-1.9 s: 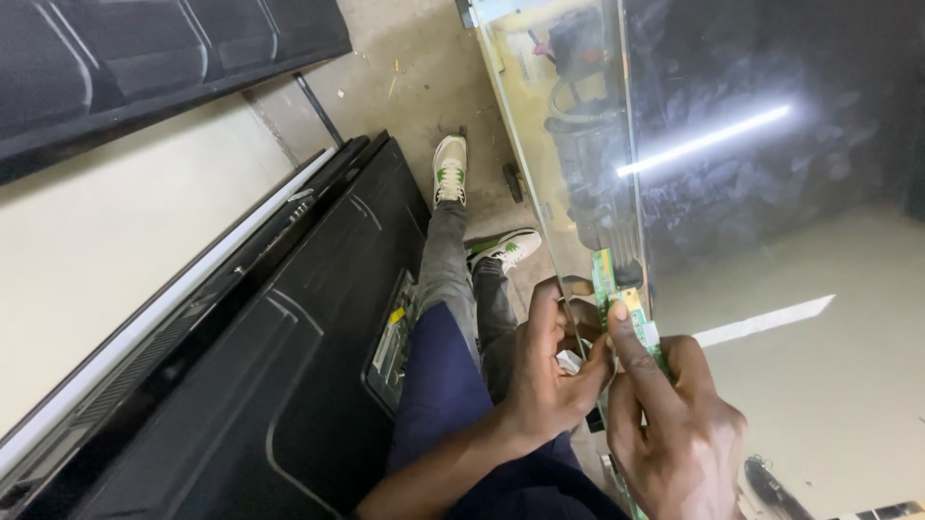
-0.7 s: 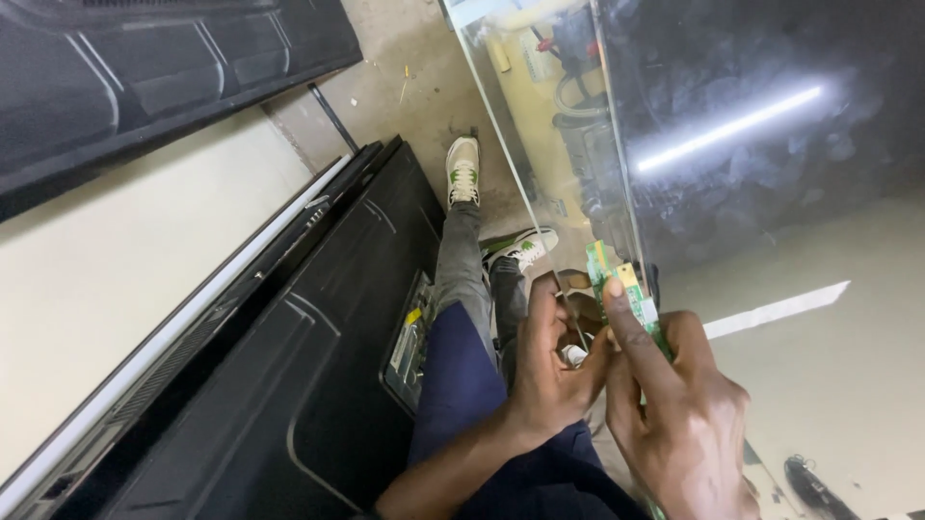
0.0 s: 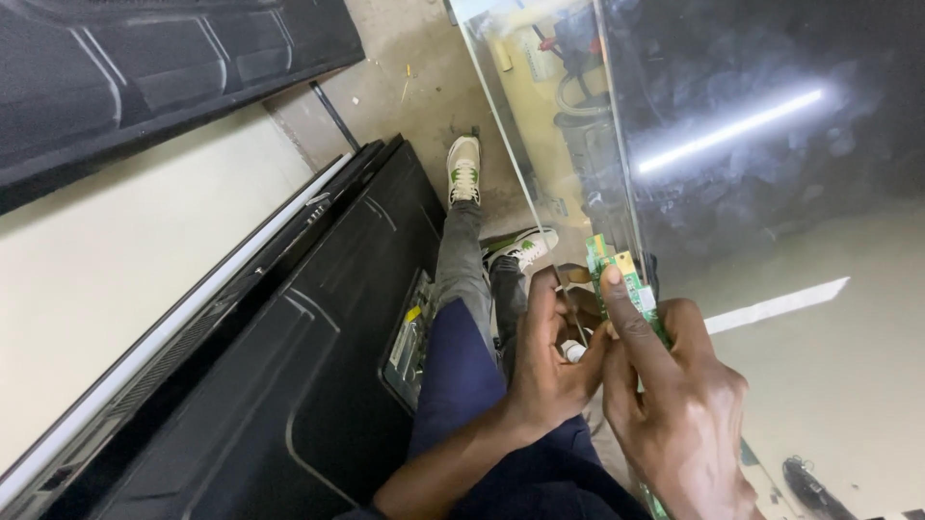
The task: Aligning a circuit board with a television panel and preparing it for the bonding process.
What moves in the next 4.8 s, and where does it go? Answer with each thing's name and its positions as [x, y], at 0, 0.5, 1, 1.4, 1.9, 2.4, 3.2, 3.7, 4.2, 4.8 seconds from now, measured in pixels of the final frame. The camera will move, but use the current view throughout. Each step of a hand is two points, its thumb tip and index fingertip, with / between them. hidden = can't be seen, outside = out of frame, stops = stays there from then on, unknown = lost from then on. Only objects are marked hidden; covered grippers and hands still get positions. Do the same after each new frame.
long green circuit board: [646, 306] [648, 334] [669, 421] [668, 478] [643, 466] [645, 449] [648, 381] [640, 379] stops
left hand: [618, 324]/[593, 278] [614, 332]/[594, 283] [617, 337]/[585, 261] [608, 457]/[617, 415] [628, 324]/[557, 261] [613, 265]/[525, 185] [598, 311]/[588, 279] [598, 307]/[581, 288] [599, 307]/[584, 284] [603, 307]/[580, 295]
right hand: [627, 336]/[615, 274] [640, 363]/[623, 311] [658, 447]/[659, 380] [676, 481]/[641, 419] [651, 477]/[624, 416] [651, 461]/[623, 398] [620, 371]/[637, 325] [607, 369]/[620, 328] [615, 371]/[623, 326] [617, 366]/[621, 320]

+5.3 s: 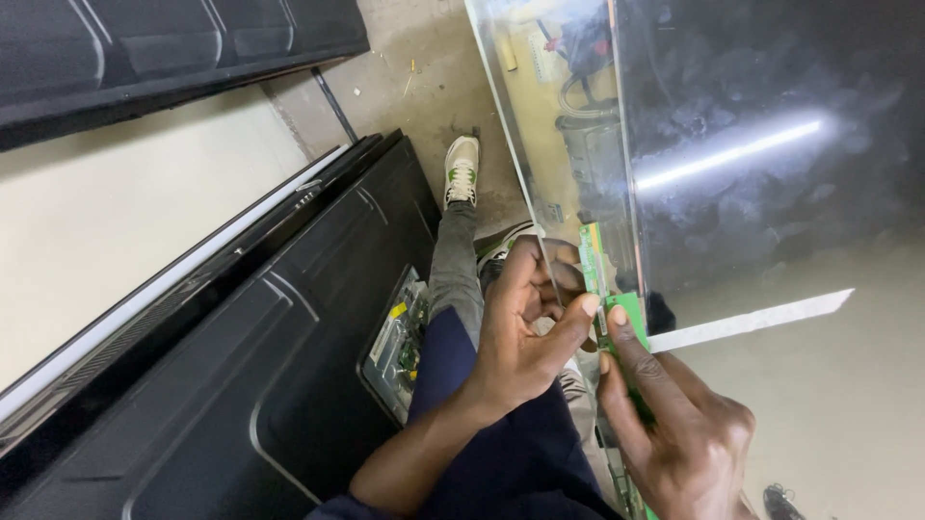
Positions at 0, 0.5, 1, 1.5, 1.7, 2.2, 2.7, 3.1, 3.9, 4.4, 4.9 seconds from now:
long green circuit board: [633, 376] [634, 378] [633, 379] [631, 370] [632, 372] [630, 365] [630, 354] stops
right hand: [605, 360]/[617, 317] [608, 364]/[618, 315] [606, 368]/[615, 316] [604, 359]/[613, 307] [605, 360]/[617, 308] [599, 354]/[613, 301] [598, 348]/[611, 289] [604, 347]/[612, 292] [602, 334]/[613, 274] [598, 337]/[609, 279] [596, 341]/[607, 281]

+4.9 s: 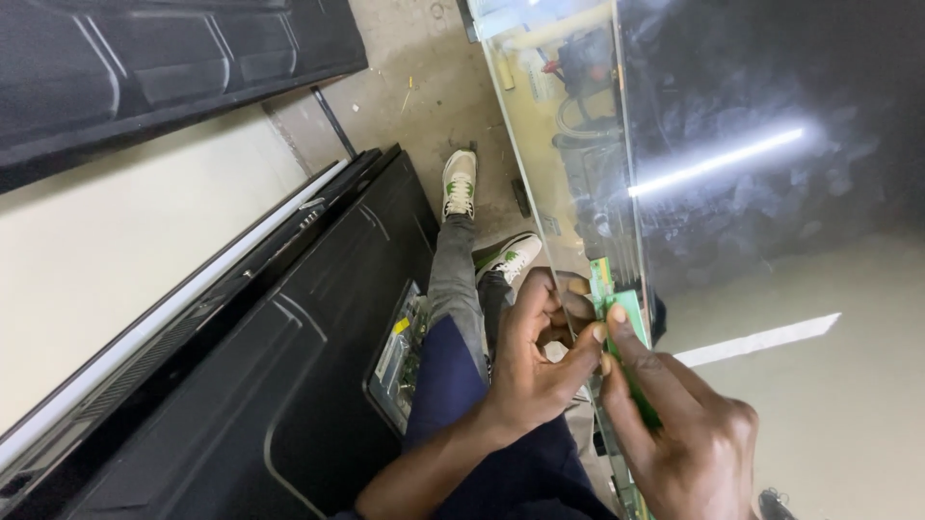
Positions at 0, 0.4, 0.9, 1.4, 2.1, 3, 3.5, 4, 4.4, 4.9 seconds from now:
long green circuit board: [637, 377] [638, 371] [639, 371] [642, 377] [651, 394] [653, 388] [651, 386] [649, 377] [653, 388] [650, 394]
right hand: [605, 368]/[614, 314] [608, 363]/[616, 306] [604, 359]/[617, 304] [612, 369]/[620, 310] [624, 375]/[622, 332] [623, 371]/[627, 318] [622, 366]/[630, 312] [615, 357]/[626, 304] [623, 367]/[628, 317] [619, 377]/[626, 325]

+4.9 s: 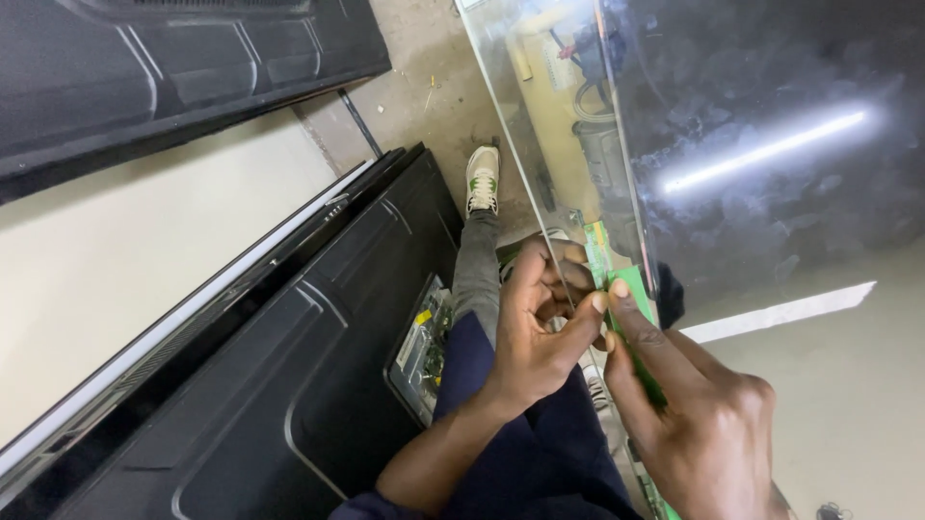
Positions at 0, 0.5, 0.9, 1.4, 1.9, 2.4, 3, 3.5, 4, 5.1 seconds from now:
long green circuit board: [645, 361] [641, 357] [640, 352] [645, 373] [646, 368] [648, 382] [650, 383] [650, 384] [652, 384] [654, 392]
right hand: [614, 345]/[618, 289] [613, 340]/[611, 285] [610, 341]/[614, 277] [617, 356]/[615, 305] [614, 348]/[613, 298] [625, 362]/[625, 315] [626, 361]/[624, 316] [624, 363]/[625, 319] [630, 365]/[629, 318] [633, 366]/[632, 323]

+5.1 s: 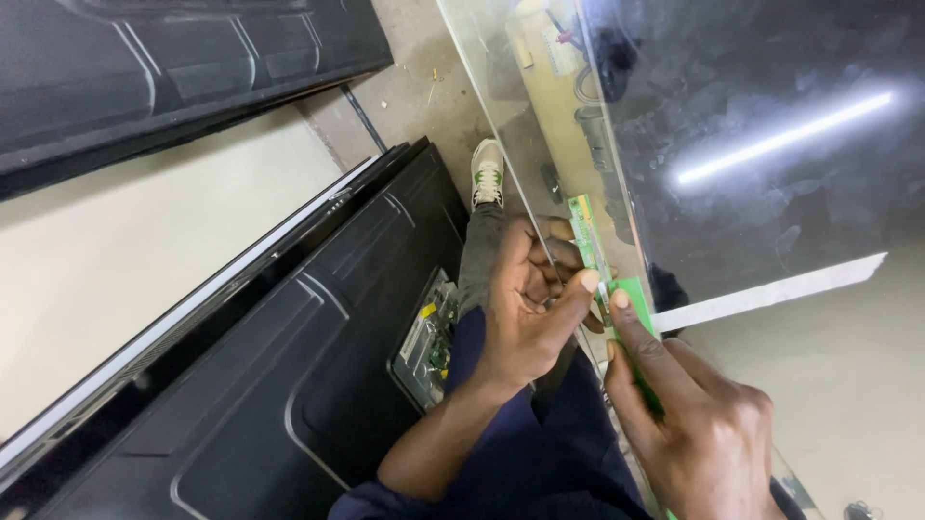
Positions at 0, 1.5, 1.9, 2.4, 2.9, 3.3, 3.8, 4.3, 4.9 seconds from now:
long green circuit board: [643, 371] [638, 359] [641, 359] [639, 355] [636, 347] [633, 327] [633, 334] [629, 321] [626, 315]
right hand: [623, 345]/[619, 300] [611, 339]/[612, 289] [613, 341]/[615, 293] [610, 335]/[610, 290] [607, 330]/[608, 278] [604, 308]/[604, 253] [603, 321]/[603, 266] [602, 303]/[598, 245] [592, 301]/[596, 238]

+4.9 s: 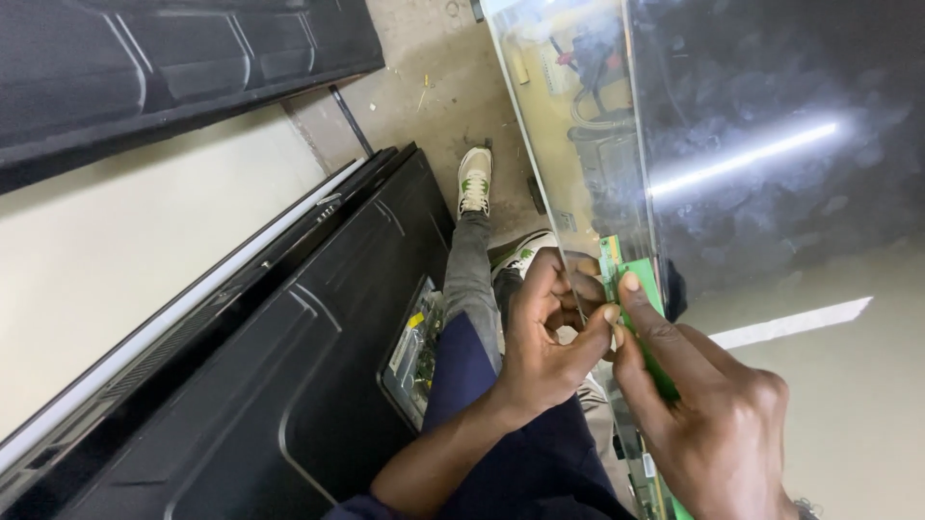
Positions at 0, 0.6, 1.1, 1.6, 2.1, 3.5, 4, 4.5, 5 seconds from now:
long green circuit board: [656, 354] [655, 354] [656, 357] [659, 358] [656, 351] [663, 462] [660, 459] [661, 464] [651, 452]
left hand: [616, 310]/[597, 292] [617, 312]/[599, 289] [618, 310]/[601, 283] [618, 311]/[602, 285] [619, 310]/[598, 287] [614, 326]/[608, 275] [639, 319]/[586, 235] [513, 234]/[538, 228] [622, 364]/[640, 365]
right hand: [620, 336]/[631, 280] [618, 336]/[629, 280] [624, 338]/[632, 283] [625, 340]/[634, 284] [619, 332]/[631, 275] [626, 430]/[649, 412] [631, 436]/[661, 404] [627, 441]/[660, 407] [624, 432]/[651, 403]

